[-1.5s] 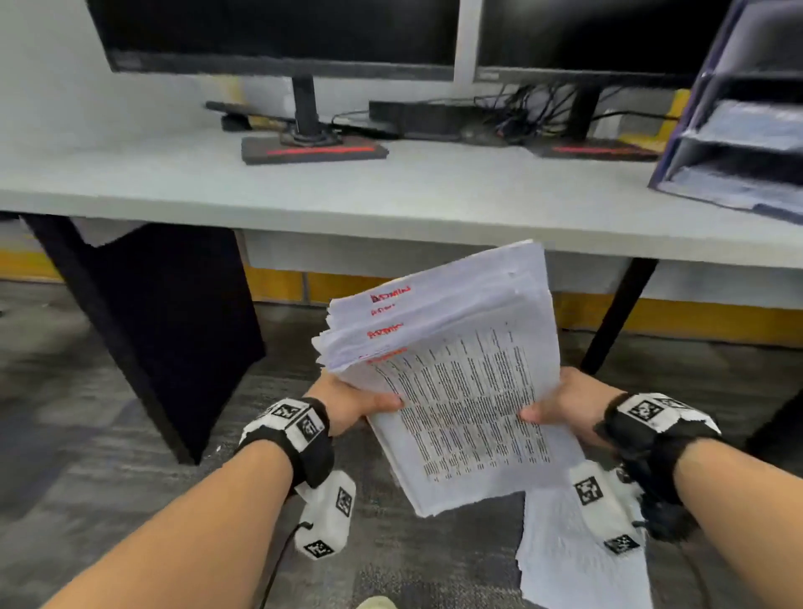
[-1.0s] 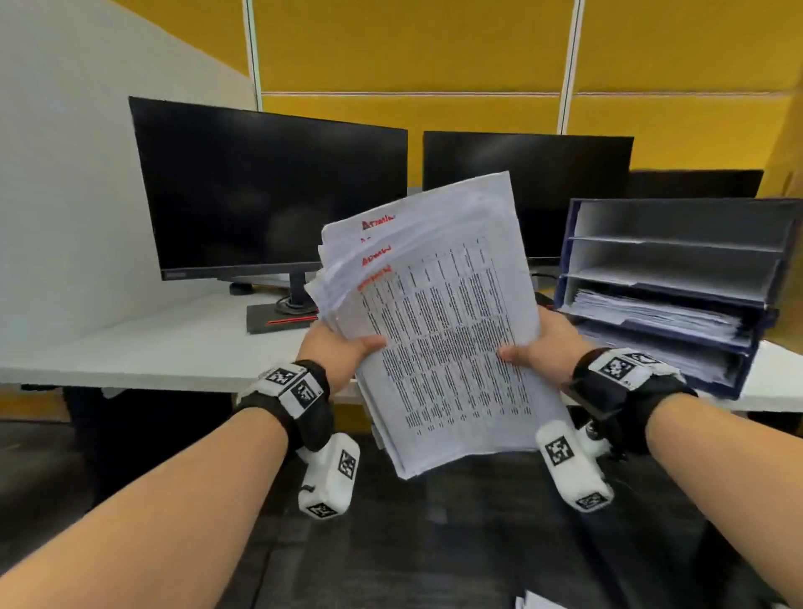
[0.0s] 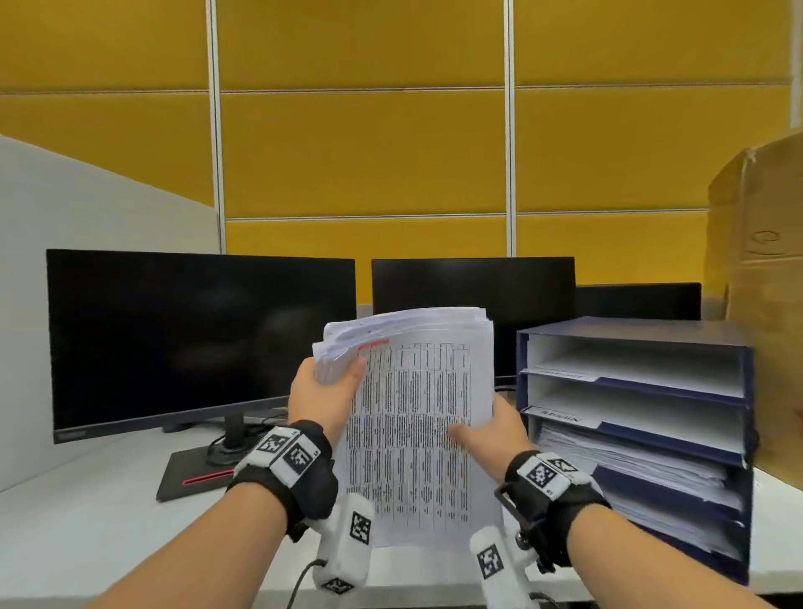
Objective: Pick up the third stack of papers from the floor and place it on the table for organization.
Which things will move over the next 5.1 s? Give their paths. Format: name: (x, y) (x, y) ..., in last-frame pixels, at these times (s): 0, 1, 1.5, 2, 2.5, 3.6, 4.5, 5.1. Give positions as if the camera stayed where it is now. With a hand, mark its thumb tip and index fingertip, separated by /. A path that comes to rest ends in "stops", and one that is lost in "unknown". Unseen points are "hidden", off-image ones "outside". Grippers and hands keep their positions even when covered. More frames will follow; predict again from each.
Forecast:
paper stack marked ADMIN in red: (412, 427) (398, 434) (396, 430) (401, 431) (410, 436) (408, 428) (410, 427) (436, 435)
single printed sheet with red heading: hidden hidden hidden hidden hidden hidden (340, 338) (329, 375)
left hand: (361, 353)/(351, 358) (348, 331)/(351, 316) (341, 328)/(326, 319) (346, 330)/(340, 341) (361, 348)/(349, 362) (331, 325)/(337, 332) (316, 324)/(313, 328) (300, 361)/(293, 370)
right hand: (451, 428)/(460, 400) (450, 353)/(446, 312) (448, 354)/(445, 334) (438, 359)/(441, 339) (456, 382)/(458, 357) (453, 390)/(453, 364) (459, 389)/(458, 365) (485, 390)/(482, 364)

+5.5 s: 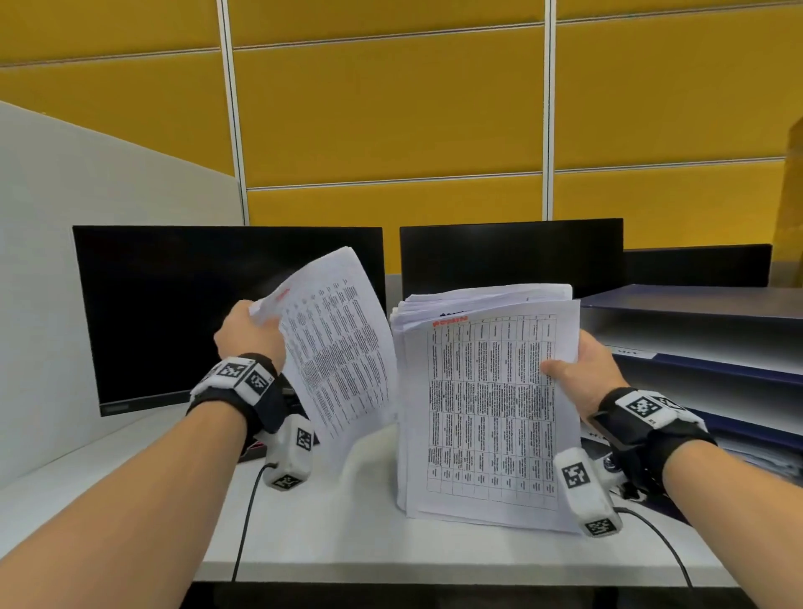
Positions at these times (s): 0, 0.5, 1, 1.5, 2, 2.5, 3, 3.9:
paper stack marked ADMIN in red: (487, 408) (481, 403) (486, 410) (476, 379) (481, 394) (477, 395) stops
left hand: (269, 312)/(269, 321) (410, 323)/(414, 323) (420, 367)/(409, 335) (424, 329)/(407, 314) (434, 341)/(427, 335) (421, 326)/(410, 334) (414, 349)/(404, 353) (412, 377)/(401, 377)
right hand: (543, 364)/(542, 335) (540, 361)/(539, 339) (541, 362)/(546, 339) (518, 349)/(529, 317) (525, 357)/(534, 336) (527, 359)/(537, 333) (525, 375)/(533, 345) (541, 406)/(542, 378)

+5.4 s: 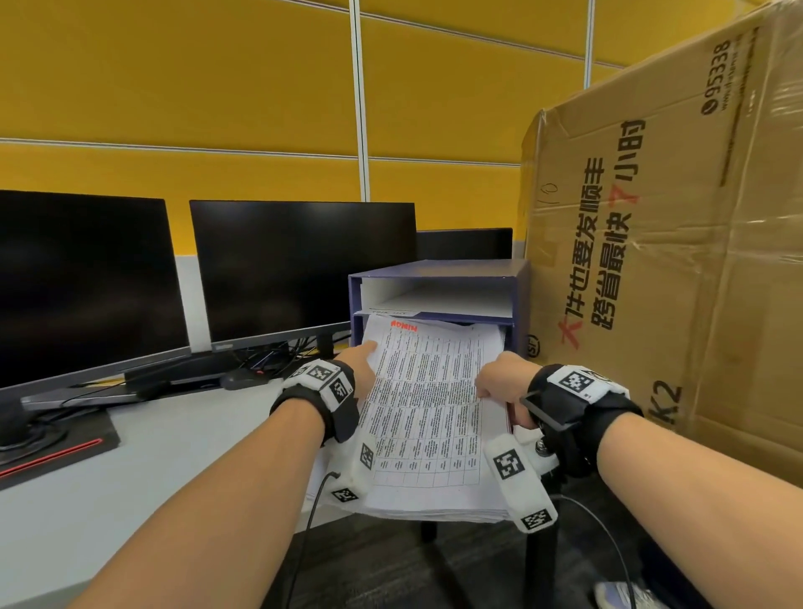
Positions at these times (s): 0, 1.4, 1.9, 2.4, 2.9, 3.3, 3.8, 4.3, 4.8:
paper stack marked ADMIN in red: (427, 408) (412, 364) (433, 345) (427, 342) (427, 339) (427, 340) (432, 338) stops
left hand: (371, 377)/(372, 344) (338, 359)/(336, 361) unknown
right hand: (492, 386)/(497, 394) (458, 353)/(470, 350) (472, 369)/(474, 359) (462, 358)/(472, 357) (473, 346)/(477, 348) (481, 358)/(462, 345) (488, 371)/(476, 372) (487, 371)/(475, 372) (490, 369)/(464, 361)

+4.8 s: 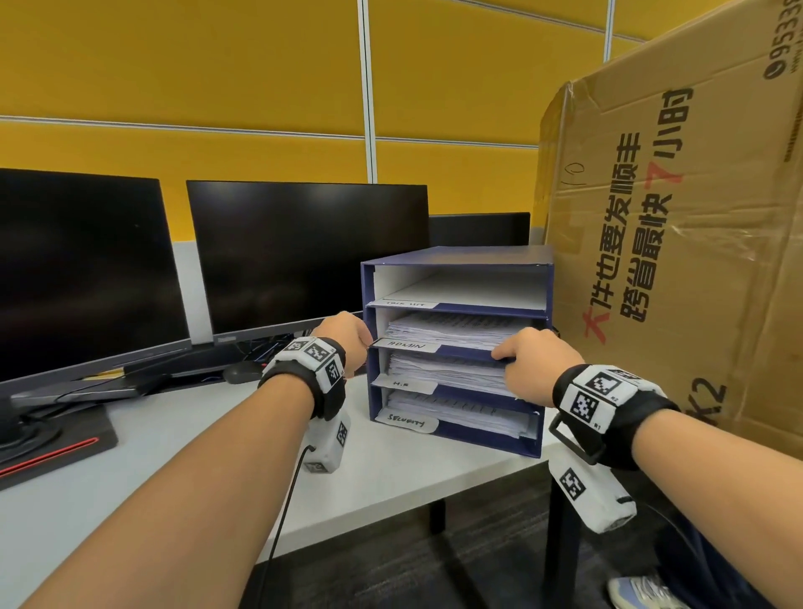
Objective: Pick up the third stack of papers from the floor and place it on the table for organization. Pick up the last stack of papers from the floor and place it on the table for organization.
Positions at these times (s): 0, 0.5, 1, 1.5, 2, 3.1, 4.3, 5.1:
left hand: (356, 351)/(372, 345) (342, 400)/(359, 401) (357, 540)/(376, 541) outside outside outside outside outside
right hand: (519, 366)/(488, 356) (525, 422)/(502, 429) (523, 554)/(498, 557) outside outside outside outside outside

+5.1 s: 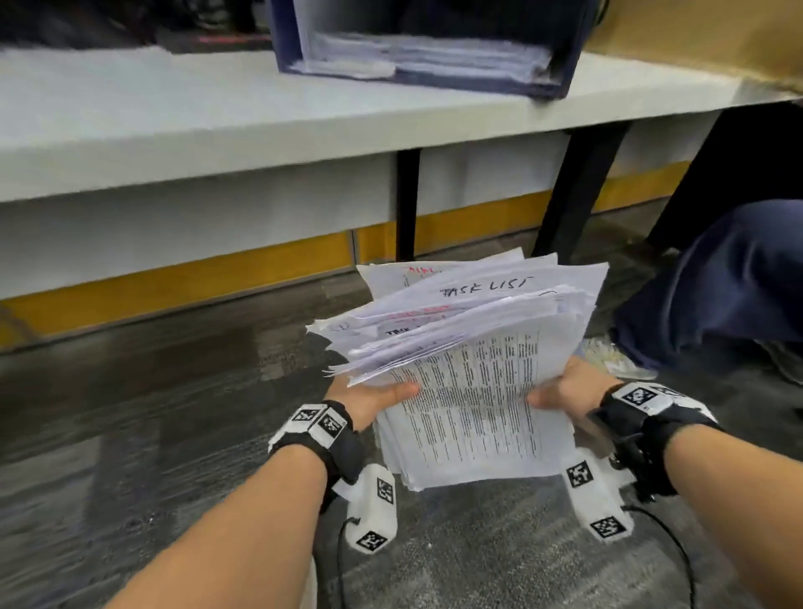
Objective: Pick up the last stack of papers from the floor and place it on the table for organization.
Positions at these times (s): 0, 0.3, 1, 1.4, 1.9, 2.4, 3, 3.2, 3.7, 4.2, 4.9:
paper stack marked TASK LIST: (467, 377) (525, 334) hidden hidden outside outside outside outside outside hidden hidden
left hand: (425, 382)/(382, 377) (443, 352)/(422, 315) outside unknown
right hand: (527, 402)/(516, 380) (616, 370)/(590, 334) outside outside outside outside outside outside outside unknown

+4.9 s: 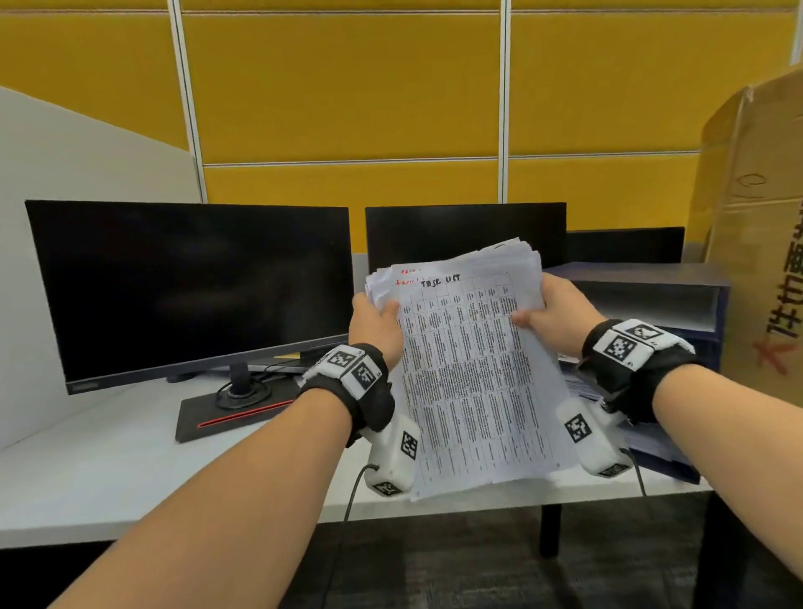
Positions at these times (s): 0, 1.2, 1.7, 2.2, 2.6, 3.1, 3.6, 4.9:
paper stack marked TASK LIST: (467, 370) (443, 369) (438, 365) (445, 365) (433, 345) (433, 373) (427, 359) (418, 348)
left hand: (389, 294)/(377, 296) (391, 304)/(371, 308) (371, 297)/(367, 298) (381, 301)/(373, 304) (363, 291)/(355, 294) (374, 342)/(360, 342) (369, 358)/(360, 355) (361, 334)/(353, 342)
right hand: (510, 313)/(510, 291) (483, 345)/(497, 315) (485, 317)/(484, 292) (496, 322)/(496, 298) (486, 306)/(482, 284) (491, 368)/(489, 343) (487, 378)/(480, 353) (474, 360)/(474, 343)

